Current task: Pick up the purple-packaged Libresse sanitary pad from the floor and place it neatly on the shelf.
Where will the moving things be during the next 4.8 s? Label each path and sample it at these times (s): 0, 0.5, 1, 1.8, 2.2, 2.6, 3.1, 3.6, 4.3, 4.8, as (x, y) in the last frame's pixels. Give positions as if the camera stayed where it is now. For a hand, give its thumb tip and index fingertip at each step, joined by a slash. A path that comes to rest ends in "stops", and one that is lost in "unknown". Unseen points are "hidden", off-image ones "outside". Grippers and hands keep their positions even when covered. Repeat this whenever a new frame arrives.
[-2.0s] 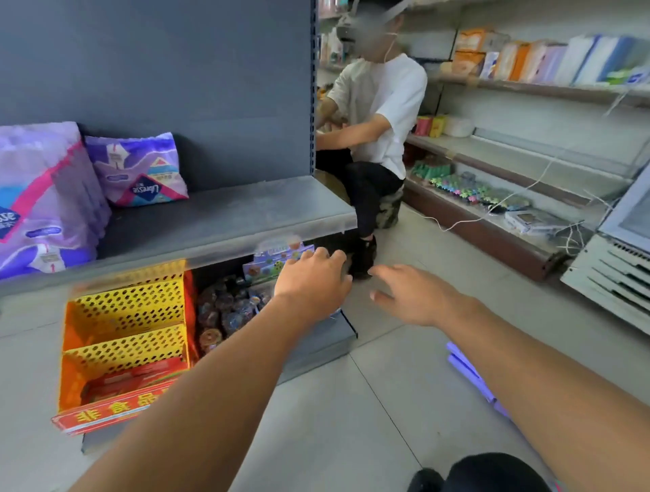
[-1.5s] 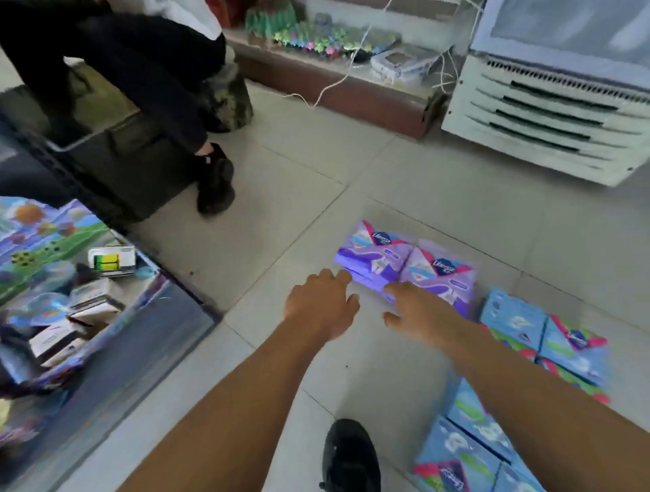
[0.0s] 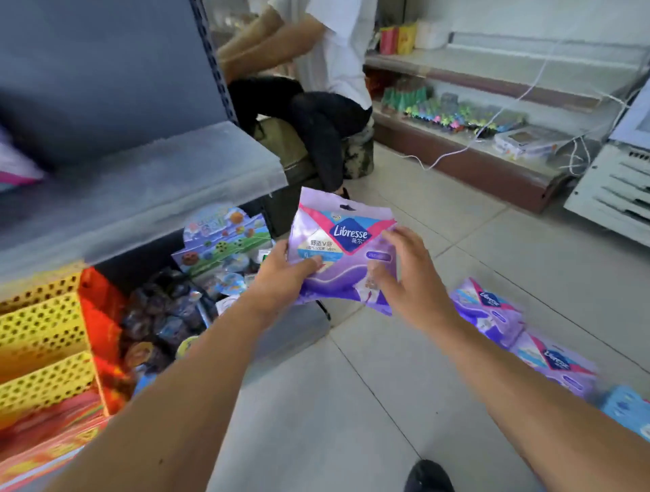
purple Libresse pad pack: (343, 249) outside outside outside outside outside outside stops
left hand: (324, 261)/(311, 251) outside outside outside outside outside outside (214, 263)/(215, 254) (519, 351)/(513, 340) (510, 365)/(503, 357)
right hand: (370, 259)/(382, 236) outside outside outside outside outside outside (279, 290)/(281, 253) (528, 380)/(536, 357) (533, 394)/(531, 369)

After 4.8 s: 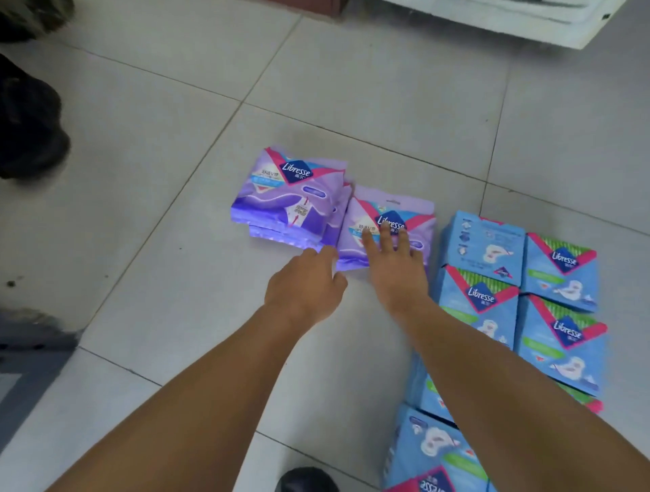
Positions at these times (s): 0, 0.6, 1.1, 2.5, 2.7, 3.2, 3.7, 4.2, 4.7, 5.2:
purple Libresse pad pack: (388, 227) (280, 219) hidden hidden hidden hidden hidden hidden hidden hidden
left hand: (340, 267)/(332, 256) (209, 281)/(211, 283) unknown
right hand: (382, 273)/(375, 242) (270, 305)/(242, 259) unknown

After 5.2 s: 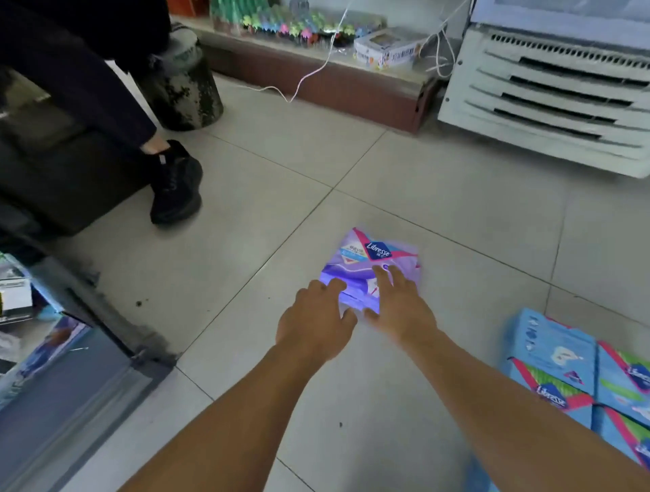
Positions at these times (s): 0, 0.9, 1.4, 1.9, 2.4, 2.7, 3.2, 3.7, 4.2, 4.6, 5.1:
purple Libresse pad pack: (373, 264) (236, 260) hidden hidden hidden hidden hidden hidden hidden hidden hidden
left hand: (352, 303)/(343, 277) (91, 263)/(136, 310) unknown
right hand: (365, 307)/(378, 264) (271, 303)/(221, 276) unknown

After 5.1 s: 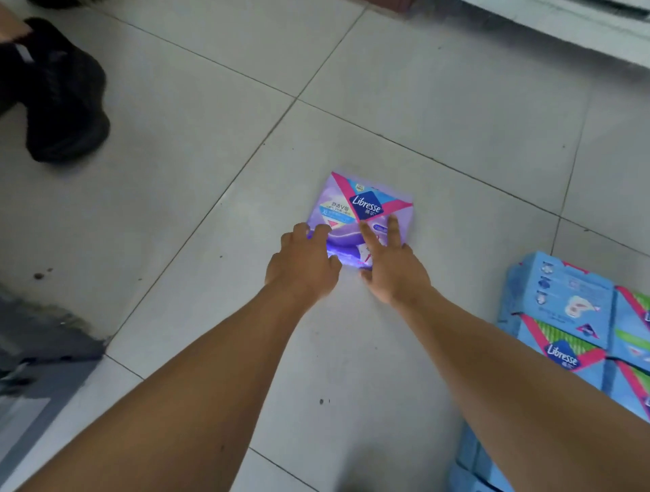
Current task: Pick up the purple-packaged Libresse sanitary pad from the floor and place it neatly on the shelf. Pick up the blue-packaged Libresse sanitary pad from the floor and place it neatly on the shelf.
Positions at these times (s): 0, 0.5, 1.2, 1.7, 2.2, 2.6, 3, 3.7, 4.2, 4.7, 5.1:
purple Libresse pad pack: (361, 218) (301, 238) hidden hidden hidden hidden hidden hidden hidden hidden hidden
left hand: (333, 251)/(323, 223) (248, 258)/(230, 257) unknown
right hand: (362, 263)/(366, 218) (331, 310)/(318, 266) unknown

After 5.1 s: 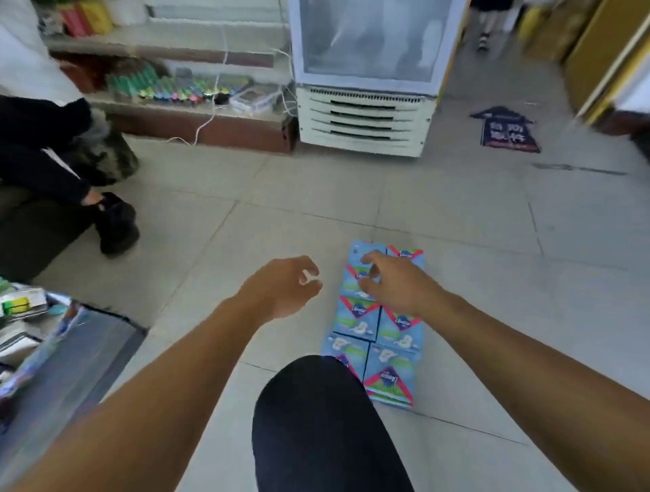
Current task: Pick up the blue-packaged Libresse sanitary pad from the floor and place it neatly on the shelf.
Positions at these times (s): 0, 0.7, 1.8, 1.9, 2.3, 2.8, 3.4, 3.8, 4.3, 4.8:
blue Libresse pad pack: (347, 354) (340, 354) outside outside outside outside outside outside outside outside
left hand: (321, 281)/(318, 275) (338, 357)/(324, 344) outside outside outside outside outside outside outside (324, 274)/(327, 274)
right hand: (359, 279)/(362, 260) (356, 355)/(355, 350) outside outside outside outside outside outside outside (349, 279)/(349, 266)

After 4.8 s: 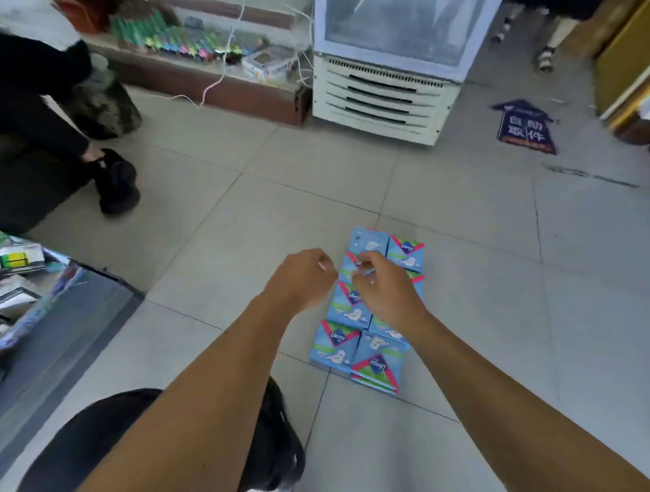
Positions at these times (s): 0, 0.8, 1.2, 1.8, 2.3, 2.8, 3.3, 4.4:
blue Libresse pad pack: (378, 362) (383, 361) (368, 299) outside outside outside outside outside
left hand: (331, 267)/(333, 266) (370, 358)/(366, 349) (353, 301)/(355, 273) outside outside outside outside outside
right hand: (355, 274)/(356, 260) (397, 364)/(398, 356) (394, 297)/(394, 303) outside outside outside outside outside

